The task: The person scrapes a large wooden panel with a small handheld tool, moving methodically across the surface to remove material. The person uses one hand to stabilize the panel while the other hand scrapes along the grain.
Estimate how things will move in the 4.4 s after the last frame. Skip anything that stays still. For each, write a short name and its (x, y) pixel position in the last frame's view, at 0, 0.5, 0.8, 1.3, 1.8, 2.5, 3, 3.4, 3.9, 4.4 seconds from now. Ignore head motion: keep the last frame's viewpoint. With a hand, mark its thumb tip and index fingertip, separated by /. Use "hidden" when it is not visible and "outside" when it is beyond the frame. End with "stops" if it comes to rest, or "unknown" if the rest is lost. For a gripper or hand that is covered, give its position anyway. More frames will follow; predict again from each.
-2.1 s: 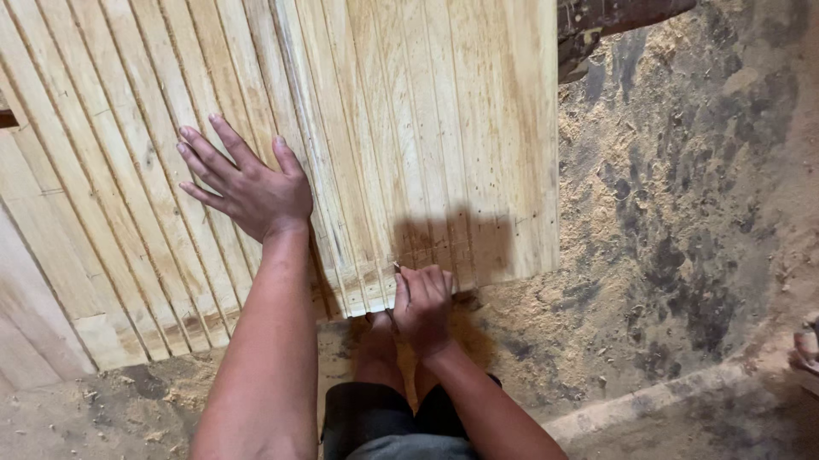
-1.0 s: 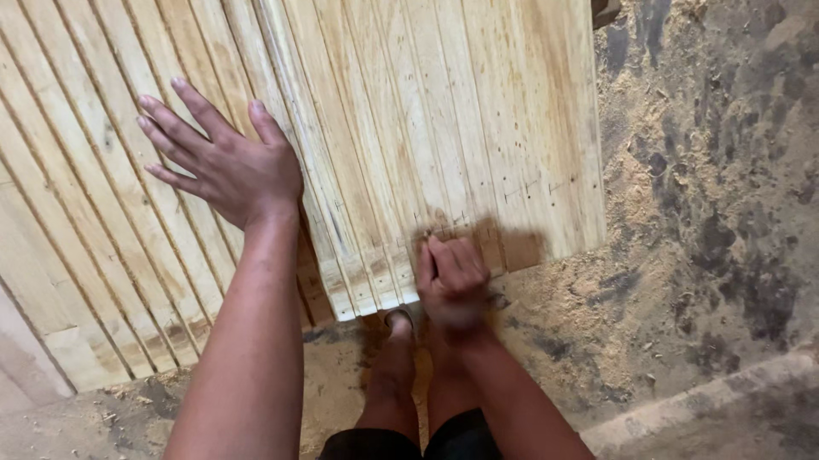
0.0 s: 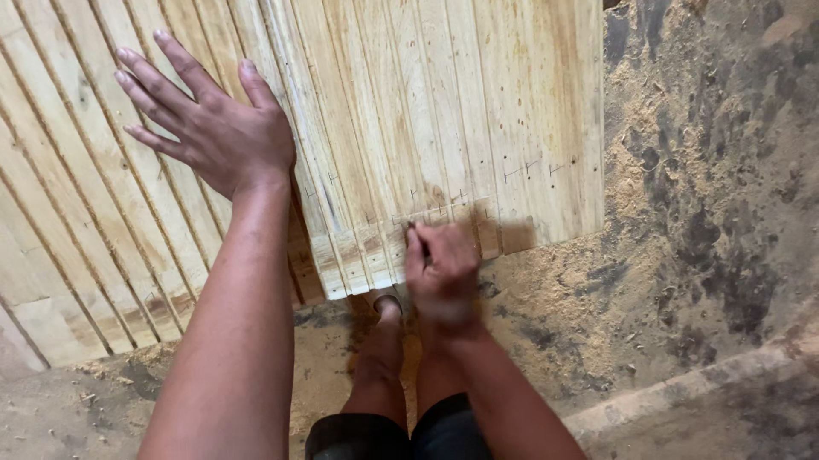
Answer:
small dark metal scraping tool: (416, 235) (408, 233) (404, 202) (403, 199) (392, 141) (389, 158) (373, 111) outside outside outside
left hand: (243, 72)/(153, 37) (242, 70)/(151, 38) (240, 69)/(153, 41) (238, 70)/(151, 42) (239, 64)/(146, 35) (237, 63)/(145, 27) (234, 57)/(144, 21) (227, 54)/(134, 11) (227, 46)/(136, 3) (226, 44)/(140, 1)
right hand: (413, 233)/(416, 236) (400, 228)/(403, 230) (403, 205)/(401, 204) (401, 194)/(397, 199) (392, 141)/(391, 148) (382, 140)/(382, 151) (369, 92)/(371, 105) outside outside outside

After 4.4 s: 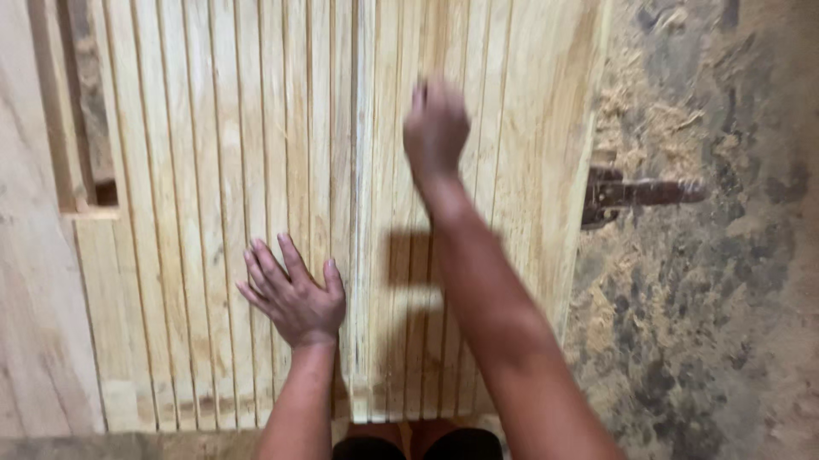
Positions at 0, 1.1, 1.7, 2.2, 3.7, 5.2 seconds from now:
small dark metal scraping tool: (424, 92) (422, 105) (422, 146) (414, 198) (400, 352) (399, 302)
left hand: (325, 260)/(277, 234) (326, 259)/(277, 231) (328, 260)/(280, 233) (327, 263)/(278, 238) (327, 285)/(275, 267) (333, 288)/(278, 268)
right hand: (421, 90)/(420, 98) (419, 105)/(417, 111) (419, 140)/(418, 140) (413, 194)/(413, 204) (400, 358)/(399, 358) (399, 309)/(399, 312)

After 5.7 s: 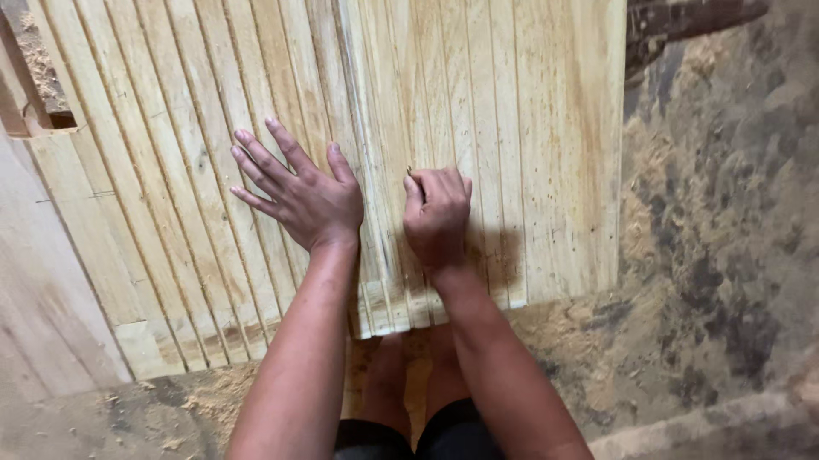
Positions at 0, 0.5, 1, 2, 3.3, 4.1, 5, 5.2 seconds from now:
small dark metal scraping tool: (416, 181) (424, 227) (431, 260) (431, 242) (455, 328) (449, 274) (482, 331) (480, 314)
left hand: (329, 149)/(261, 124) (328, 147)/(261, 122) (329, 149)/(264, 124) (341, 169)/(286, 150) (455, 322)/(448, 328) (451, 287)/(453, 288) (486, 335)/(486, 344) (484, 318)/(484, 329)
right hand: (416, 193)/(414, 195) (421, 216)/(419, 216) (427, 249)/(425, 248) (509, 116)/(556, 58) (518, 126)/(567, 72) stops

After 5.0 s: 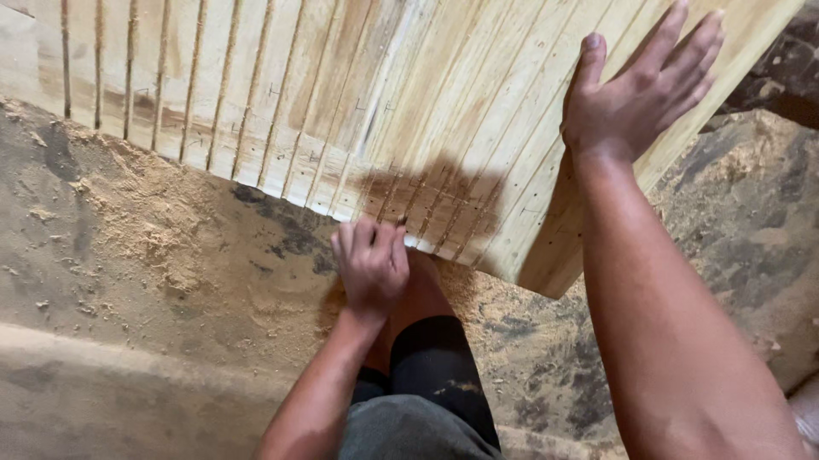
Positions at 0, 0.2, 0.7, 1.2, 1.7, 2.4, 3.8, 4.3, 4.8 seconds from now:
small dark metal scraping tool: (401, 222) (410, 205) (408, 230) (421, 182) (420, 194) (444, 187) (431, 176) (422, 206) (414, 214)
left hand: (402, 229)/(393, 239) (411, 211)/(403, 222) (405, 231)/(397, 237) (420, 196)/(411, 206) (413, 203)/(407, 213) (433, 188)/(427, 203) (428, 186)/(418, 198) (423, 203)/(413, 218) (419, 209)/(408, 226)
right hand: (598, 42)/(690, 8) (599, 40)/(690, 9) (599, 41)/(690, 5) (608, 23)/outside (609, 21)/outside (607, 31)/outside (615, 21)/outside stops

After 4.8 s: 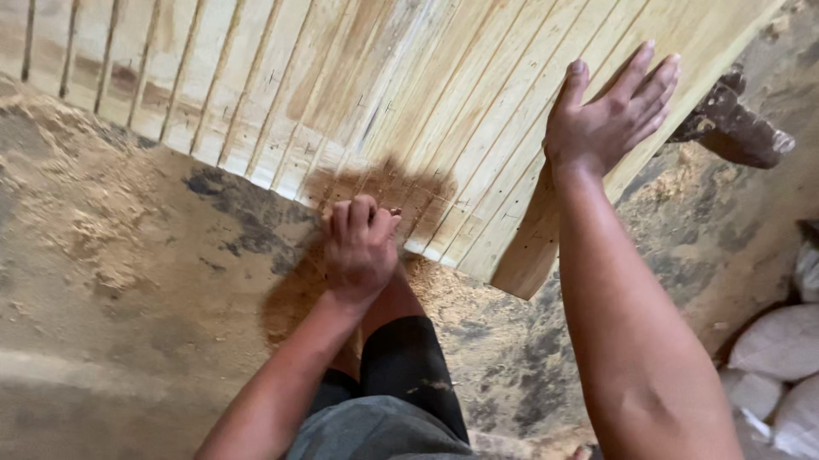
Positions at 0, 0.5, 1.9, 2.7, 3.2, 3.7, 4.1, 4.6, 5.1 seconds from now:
small dark metal scraping tool: (393, 212) (407, 203) (426, 217) (435, 190) (423, 212) (425, 206) (433, 200) (426, 219) (432, 206)
left hand: (398, 207)/(385, 223) (406, 207)/(403, 219) (434, 226)/(419, 232) (438, 192)/(423, 203) (430, 206)/(414, 219) (435, 200)/(419, 217) (439, 199)/(424, 215) (430, 216)/(418, 230) (429, 231)/(424, 241)
right hand: (583, 59)/(657, 44) (583, 62)/(659, 43) (594, 71)/(662, 64) (584, 77)/(657, 67) (584, 77)/(658, 64) (587, 77)/(661, 68) stops

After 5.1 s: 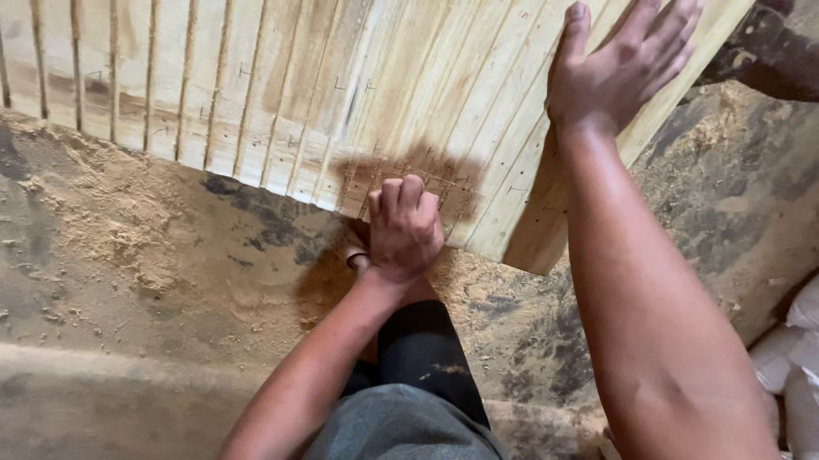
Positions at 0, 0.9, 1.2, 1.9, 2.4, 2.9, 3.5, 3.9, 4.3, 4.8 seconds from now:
small dark metal scraping tool: (420, 175) (428, 149) (400, 161) (335, 189) (356, 159) (350, 148) (337, 168) (335, 173) (339, 166) (352, 147)
left hand: (422, 203)/(417, 214) (433, 151)/(416, 171) (386, 262)/(375, 261) (340, 196)/(331, 207) (353, 166)/(346, 176) (346, 157)/(340, 172) (332, 163)/(331, 178) (332, 170)/(328, 186) (337, 167)/(329, 177) (342, 147)/(341, 157)

